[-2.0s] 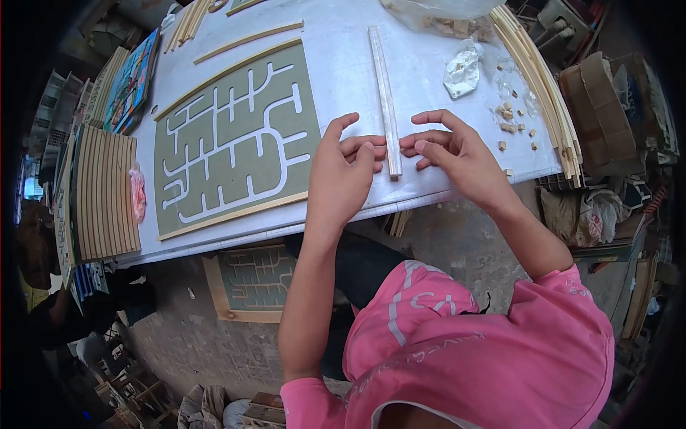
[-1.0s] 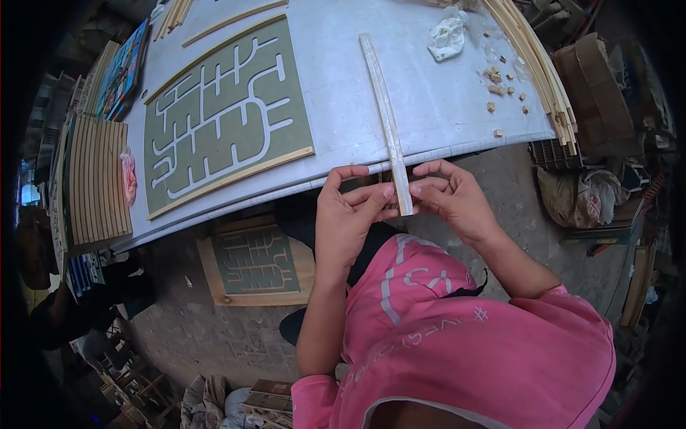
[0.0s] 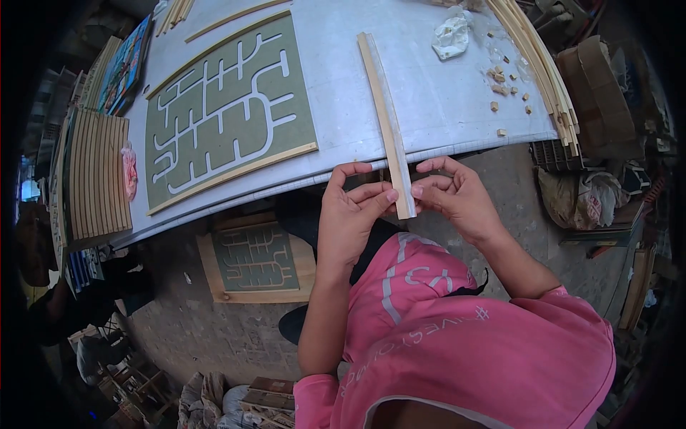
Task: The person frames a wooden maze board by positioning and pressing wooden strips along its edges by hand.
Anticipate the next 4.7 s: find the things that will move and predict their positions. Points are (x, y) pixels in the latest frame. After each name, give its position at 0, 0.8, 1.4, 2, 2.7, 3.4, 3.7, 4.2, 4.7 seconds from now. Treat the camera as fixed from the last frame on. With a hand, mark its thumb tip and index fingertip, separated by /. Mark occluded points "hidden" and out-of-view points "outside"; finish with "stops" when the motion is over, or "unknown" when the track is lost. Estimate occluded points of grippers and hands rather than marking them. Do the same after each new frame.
wooden strip with glued side: (383, 120) (351, 122) (282, 143) (191, 295) (182, 252) (296, 297) (290, 284) (91, 220) (130, 162)
thin wooden strip: (391, 120) (405, 104) (399, 103) (391, 86) stops
left hand: (393, 191)/(369, 169) (343, 215)/(350, 170) (287, 268)/(288, 209) (239, 365)/(238, 293) (314, 356)/(308, 314) (284, 271)/(289, 269) (304, 290)/(306, 280) (181, 300)/(175, 290) (144, 238)/(138, 233)
right hand: (417, 189)/(418, 171) (435, 171)/(438, 165) (445, 164)/(439, 169) (287, 250)/(268, 246) (184, 215)/(147, 213) (284, 357)/(258, 364) (278, 363)/(262, 359) (94, 211)/(89, 213) (124, 140)/(119, 158)

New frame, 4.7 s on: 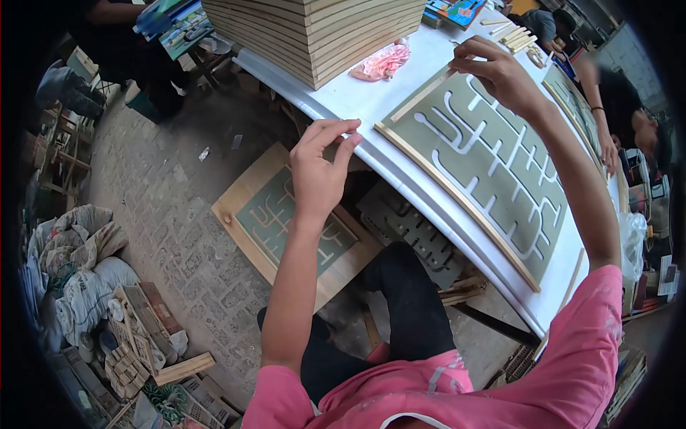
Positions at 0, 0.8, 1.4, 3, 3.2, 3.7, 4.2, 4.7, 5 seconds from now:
wooden strip with glued side: (442, 79) (464, 67) (604, 111) (608, 144) (589, 135) (521, 102) (481, 70) (446, 79) (443, 77)
left hand: (358, 138)/(357, 123) (380, 127)/(374, 115) (471, 102)/(442, 93) (487, 108)/(446, 96) (491, 115)/(453, 106) (440, 96)/(433, 92) (362, 123)/(364, 123) (377, 133)/(375, 128) (381, 130)/(377, 127)
right hand: (470, 69)/(449, 64) (484, 66)/(471, 60) (612, 118)/(608, 108) (620, 157)/(617, 145) (603, 146)/(598, 137) (537, 105)/(528, 97) (506, 73)/(484, 61) (462, 81)/(446, 73) (458, 78)/(442, 72)

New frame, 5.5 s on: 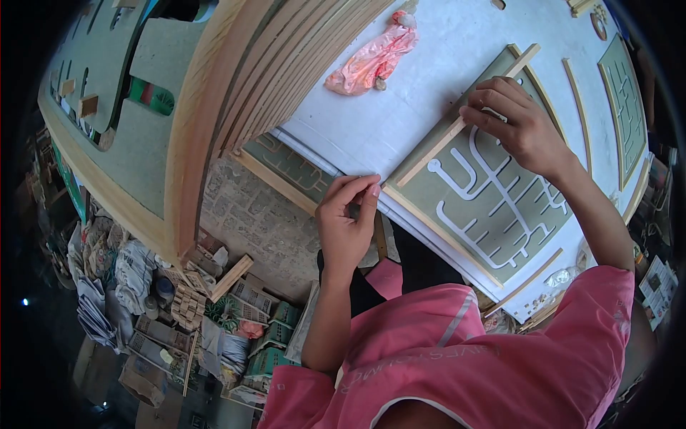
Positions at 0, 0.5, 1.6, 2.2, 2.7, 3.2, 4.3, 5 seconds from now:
wooden strip with glued side: (468, 116) (461, 118) (457, 119) stops
right hand: (487, 125)/(468, 108) (479, 131)/(462, 109) (472, 132)/(455, 111) unknown

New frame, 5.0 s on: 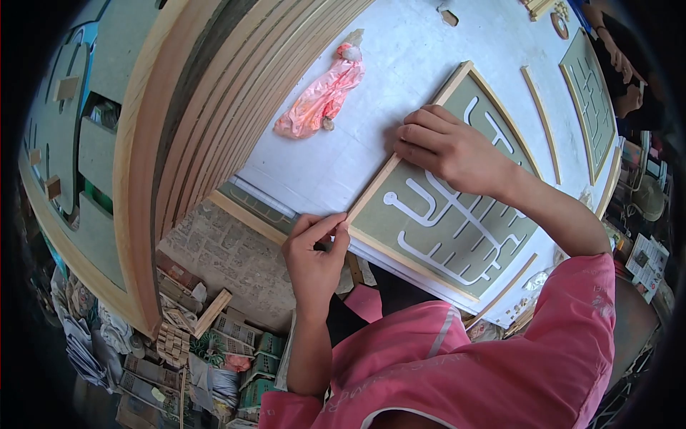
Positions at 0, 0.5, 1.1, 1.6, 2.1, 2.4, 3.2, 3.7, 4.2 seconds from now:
wooden strip with glued side: (407, 145) (407, 143) (407, 142) (411, 139) (435, 115) (430, 122) stops
left hand: (343, 226)/(340, 214) (343, 226)/(340, 213) (342, 226)/(340, 213) (351, 218)/(344, 205) (452, 88)/(442, 78) (472, 63)/(462, 58) (472, 64)/(461, 60) (468, 64)/(456, 58) (414, 135)/(407, 124)
right hand: (421, 164)/(405, 144) (420, 164)/(404, 145) (432, 138)/(409, 122) (476, 84)/(468, 71) (481, 82)/(485, 73) (482, 79)/(485, 72) (483, 80)/(483, 74) stops

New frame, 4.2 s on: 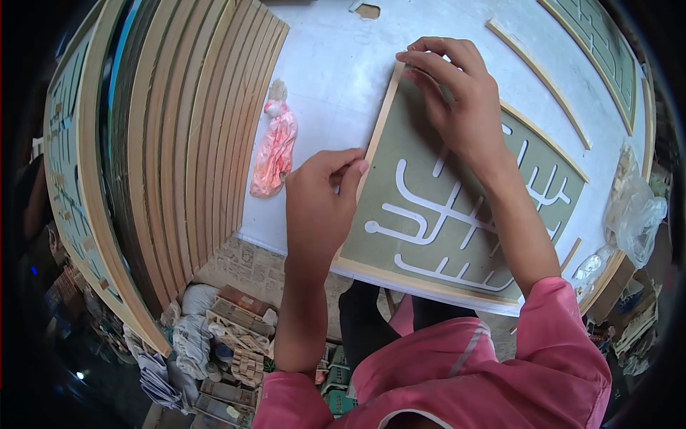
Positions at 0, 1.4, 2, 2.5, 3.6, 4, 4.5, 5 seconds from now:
wooden strip with glued side: (370, 152) (358, 177) (364, 167) (363, 172) (363, 167) (366, 160) stops
left hand: (361, 164)/(358, 152) (332, 263)/(328, 253) (332, 261)/(330, 254) (332, 261)/(328, 255) (333, 262)/(330, 256) stops
right hand: (417, 74)/(409, 58) (398, 54)/(406, 48) (403, 52)/(410, 50) (406, 51)/(414, 50) (406, 54)/(405, 50) (408, 55)/(409, 54) (395, 66)/(419, 69) (395, 79)/(422, 77)

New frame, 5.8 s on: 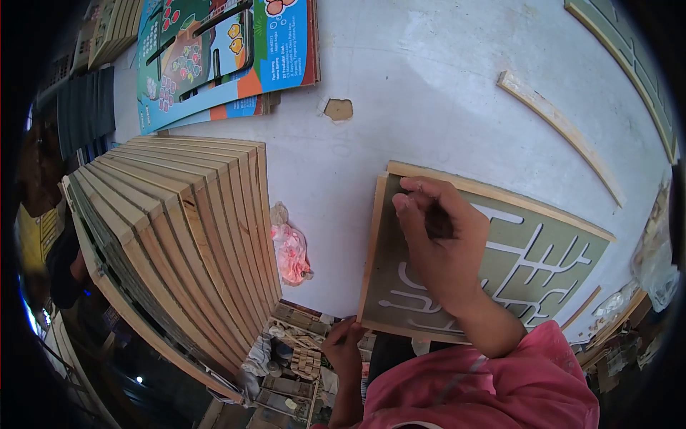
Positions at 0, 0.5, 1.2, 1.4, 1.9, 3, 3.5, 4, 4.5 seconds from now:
wooden strip with glued side: (370, 252) (370, 252) (368, 265) (366, 269) (365, 274) (362, 275) (369, 278) (377, 268) (380, 262)
left hand: (356, 325)/(355, 319) (356, 324)/(355, 317) (356, 320)/(355, 315) (355, 322)/(354, 315) (356, 322)/(354, 316) (345, 318)/(345, 317) (374, 226)/(355, 209) (386, 215)/(374, 204) (388, 213)/(377, 202)
right hand: (405, 202)/(410, 185) (389, 208)/(398, 199) (386, 191)/(381, 177) (380, 184)/(385, 167) (379, 180)/(390, 165) (402, 179)/(401, 156) (420, 179)/(422, 166) stops

